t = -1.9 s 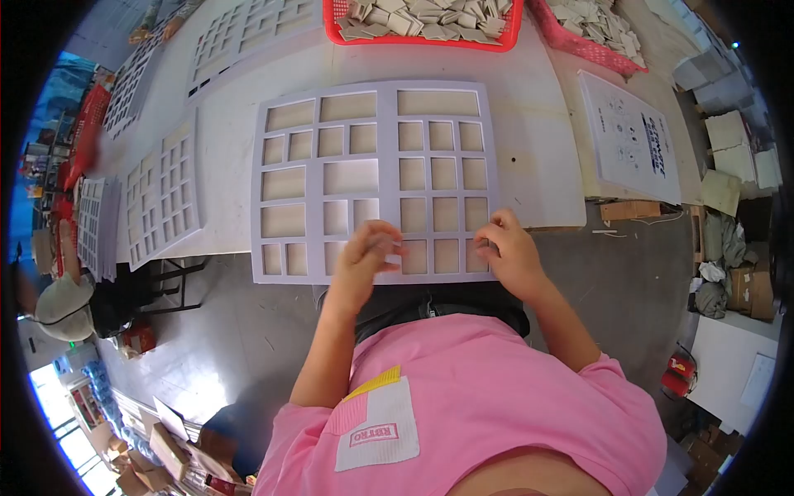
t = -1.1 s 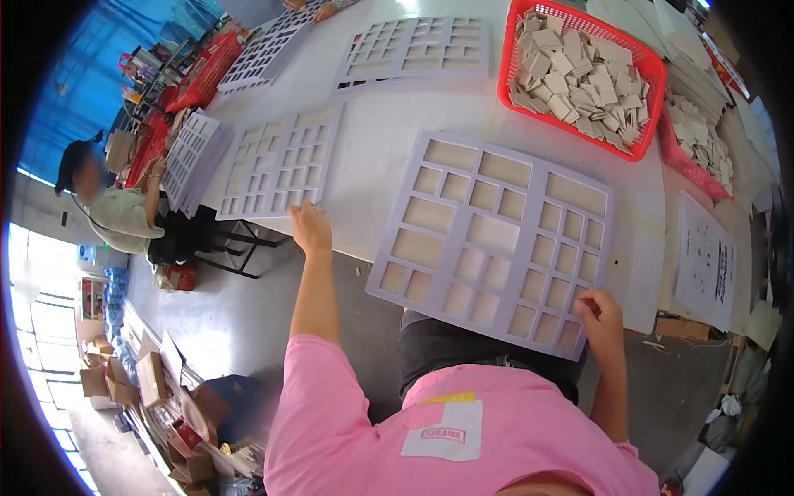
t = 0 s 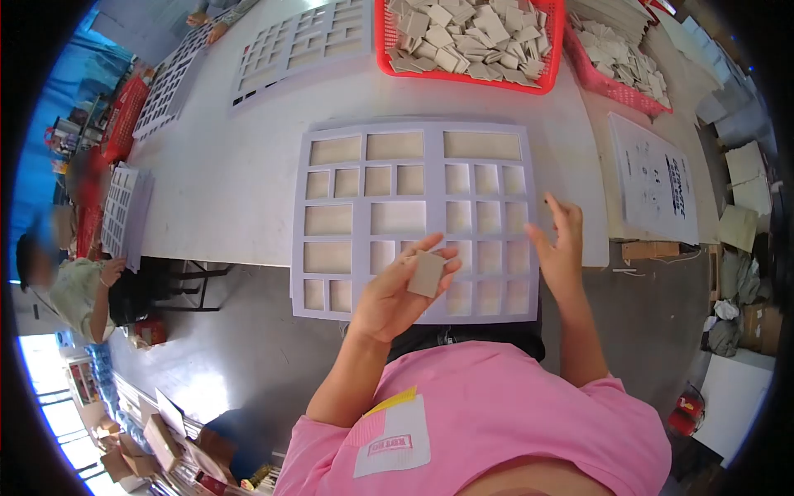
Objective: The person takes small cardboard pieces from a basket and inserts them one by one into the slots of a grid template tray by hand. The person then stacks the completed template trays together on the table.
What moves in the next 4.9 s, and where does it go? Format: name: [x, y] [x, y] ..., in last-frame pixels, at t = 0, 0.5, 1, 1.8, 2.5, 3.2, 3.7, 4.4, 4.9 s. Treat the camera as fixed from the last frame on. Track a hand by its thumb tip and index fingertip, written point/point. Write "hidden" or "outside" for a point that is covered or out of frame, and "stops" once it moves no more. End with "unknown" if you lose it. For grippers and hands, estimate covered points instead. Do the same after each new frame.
stack of cardboard pieces: hidden hidden hidden hidden hidden hidden hidden [538, 62] [469, 175]
small cardboard piece: [426, 274] [474, 239] [442, 165] [461, 174] hidden hidden hidden hidden hidden
left hand: [411, 259]/[437, 236] [458, 224]/[475, 219] [434, 165]/[437, 152] [453, 169]/[458, 159] [459, 174]/[462, 163] [463, 172]/[461, 165] [460, 171]/[460, 166] [455, 166]/[457, 161] [481, 164]/[466, 147]
right hand: [530, 226]/[552, 194] [489, 228]/[487, 214] [503, 168]/[497, 163] [523, 130]/[525, 128] [532, 111]/[533, 108] [539, 71]/[534, 49] [529, 71]/[514, 36] [545, 72]/[539, 35] [495, 206]/[503, 165]

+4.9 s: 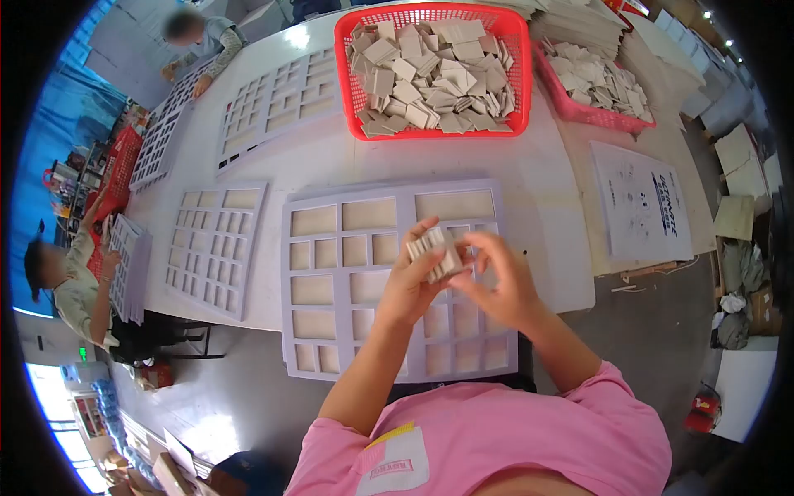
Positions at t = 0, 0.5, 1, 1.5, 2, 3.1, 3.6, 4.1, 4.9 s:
stack of cardboard pieces: [433, 253] [423, 289] [406, 288] [408, 288] [405, 289] [428, 298] [409, 294] [401, 295] [362, 294]
small cardboard piece: hidden [455, 285] [487, 232] stops
small cardboard piece: hidden hidden hidden hidden hidden hidden [455, 263] [461, 280] hidden
left hand: [441, 247]/[432, 220] [442, 286]/[435, 265] [410, 282]/[406, 262] [410, 280]/[409, 262] [410, 282]/[407, 267] [436, 302]/[433, 273] [418, 292]/[409, 271] [406, 296]/[402, 270] [367, 293]/[362, 271]
right hand: [459, 284]/[465, 242] [470, 282]/[470, 263] [494, 224]/[491, 217] [494, 236]/[491, 226] [497, 256]/[505, 248] [477, 286]/[477, 264] [473, 260]/[470, 254] [471, 269]/[470, 259] [444, 270]/[445, 270]

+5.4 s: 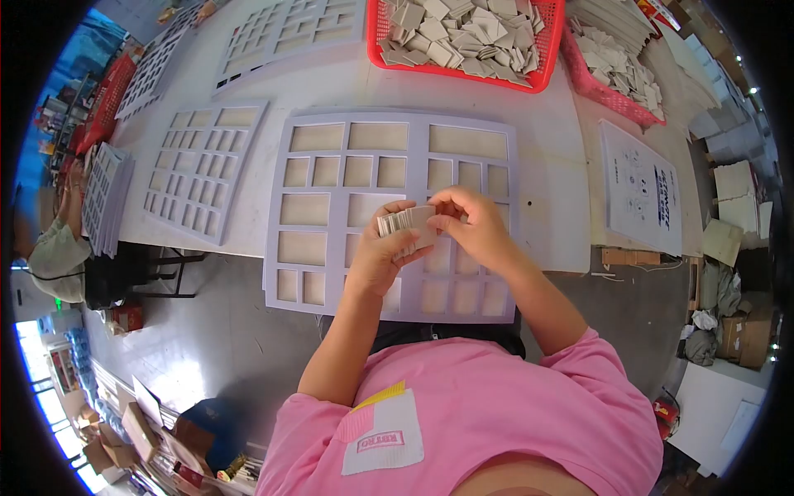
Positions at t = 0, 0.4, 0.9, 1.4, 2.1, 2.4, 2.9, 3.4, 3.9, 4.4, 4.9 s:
stack of cardboard pieces: [404, 228] [351, 221] [396, 242] [387, 238] [443, 260] [422, 247] [422, 246] [429, 254] [436, 262] [337, 253] [367, 260]
small cardboard piece: [424, 224] [436, 246] [436, 255] stops
small cardboard piece: hidden hidden hidden hidden [464, 263] [505, 246] [500, 259] stops
left hand: [415, 229]/[409, 205] [360, 218]/[352, 198] [404, 248]/[398, 218] [399, 239]/[395, 211] [455, 264]/[453, 237] [435, 250]/[432, 221] [428, 249]/[428, 219] unknown
right hand: [432, 219]/[435, 207] [450, 235]/[449, 230] [447, 244]/[445, 239] [482, 250]/[479, 244] [478, 259]/[481, 254] [521, 243]/[519, 236] [514, 252]/[512, 247] [511, 251]/[508, 246] [485, 258]/[485, 249] [444, 286]/[440, 285] [443, 290]/[442, 285]

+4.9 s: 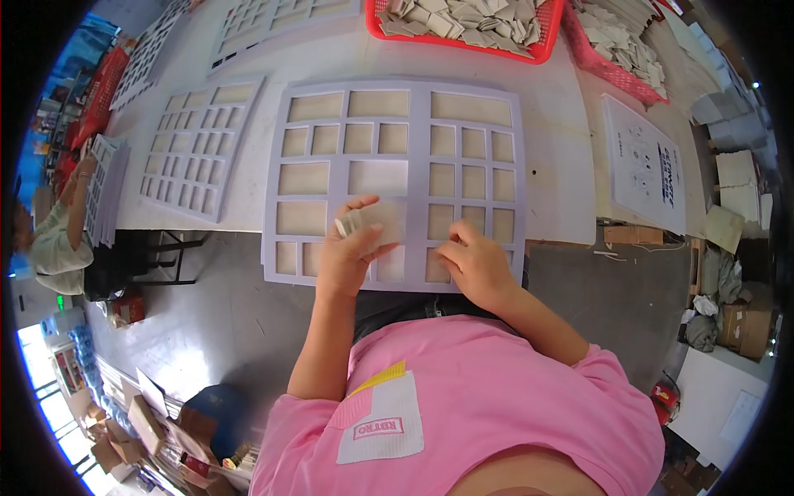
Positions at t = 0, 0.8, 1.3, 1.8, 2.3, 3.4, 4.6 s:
lavender grid tray: [198, 149] [198, 149] [198, 149] [198, 149] [198, 149] [198, 149] [182, 177]
stack of cardboard pieces: [370, 226] [386, 222] [397, 225] [400, 226] [407, 230] [348, 212] [180, 265]
left hand: [375, 227]/[372, 198] [392, 218]/[394, 189] [407, 225]/[405, 195] [410, 226]/[409, 198] [420, 231]/[420, 203] [361, 205]/[354, 182] [180, 251]/[179, 255]
right hand: [448, 256]/[447, 251] [489, 258]/[488, 252] [488, 261]/[486, 256] [488, 262]/[486, 257] [482, 259]/[487, 244] [515, 261]/[519, 255] [233, 213]/[248, 191]

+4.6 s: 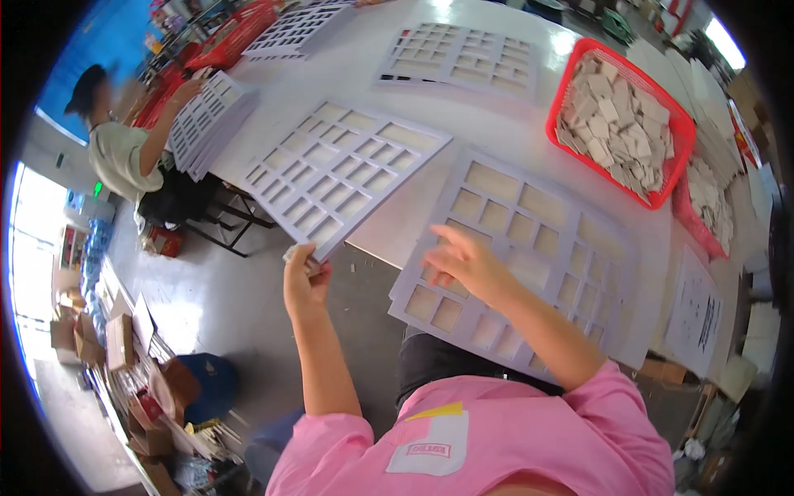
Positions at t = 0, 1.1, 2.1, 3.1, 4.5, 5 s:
lavender grid tray: [337, 174] [534, 285] stops
stack of cardboard pieces: [301, 258] [578, 324] [574, 269] [555, 266] [548, 264] [573, 278]
small cardboard piece: hidden hidden [601, 273] [617, 273] hidden hidden
left hand: [309, 245]/[304, 248] [589, 331]/[590, 309] [584, 277]/[582, 253] [568, 274]/[562, 251] [561, 263]/[554, 243] [590, 282]/[579, 261]
right hand: [428, 254]/[431, 235] [602, 340]/[611, 317] [606, 279]/[604, 267] [626, 273]/[625, 268] [594, 256]/[592, 252] [592, 267]/[593, 264]

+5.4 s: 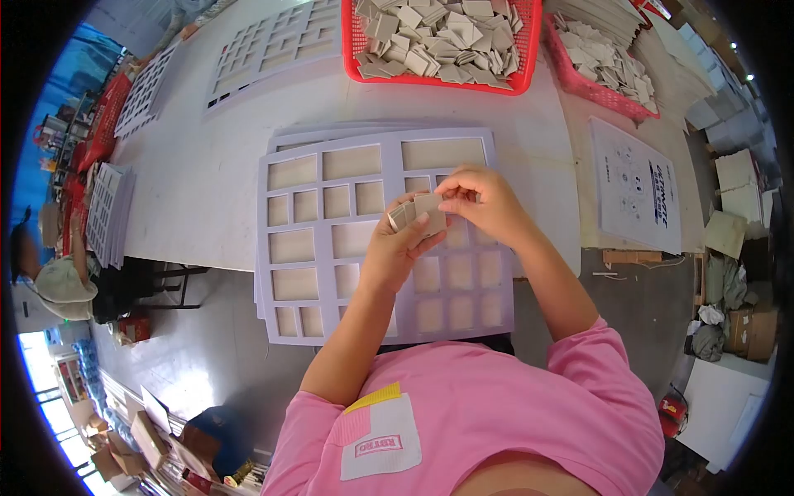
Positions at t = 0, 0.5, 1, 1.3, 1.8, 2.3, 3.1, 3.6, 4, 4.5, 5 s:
stack of cardboard pieces: [414, 216] [400, 213] [410, 213] [398, 215] [379, 215] [364, 217] [399, 221] [403, 221] [409, 218] [420, 238] [342, 230]
small cardboard piece: [429, 211] [485, 178] [481, 188] stops
small cardboard piece: hidden hidden hidden [449, 216] [454, 232] stops
small cardboard piece: hidden hidden hidden hidden hidden hidden hidden [484, 199] [484, 228] stops
small cardboard piece: hidden hidden hidden hidden hidden hidden hidden hidden hidden [441, 237] [424, 274]
left hand: [422, 211]/[423, 193] [404, 208]/[407, 194] [421, 215]/[412, 197] [416, 215]/[408, 197] [382, 209]/[382, 190] [385, 213]/[377, 196] [396, 209]/[405, 196] [395, 204]/[410, 192] [407, 210]/[412, 192] [433, 232]/[434, 214] [342, 225]/[343, 205]
right hand: [445, 203]/[445, 194] [499, 162]/[497, 158] [485, 178]/[489, 170] [462, 210]/[459, 206] [464, 217]/[460, 211] [440, 211]/[436, 208] [427, 211]/[421, 189] [497, 194]/[495, 189] [493, 222]/[492, 212] [452, 233]/[454, 226] [439, 264]/[435, 260]

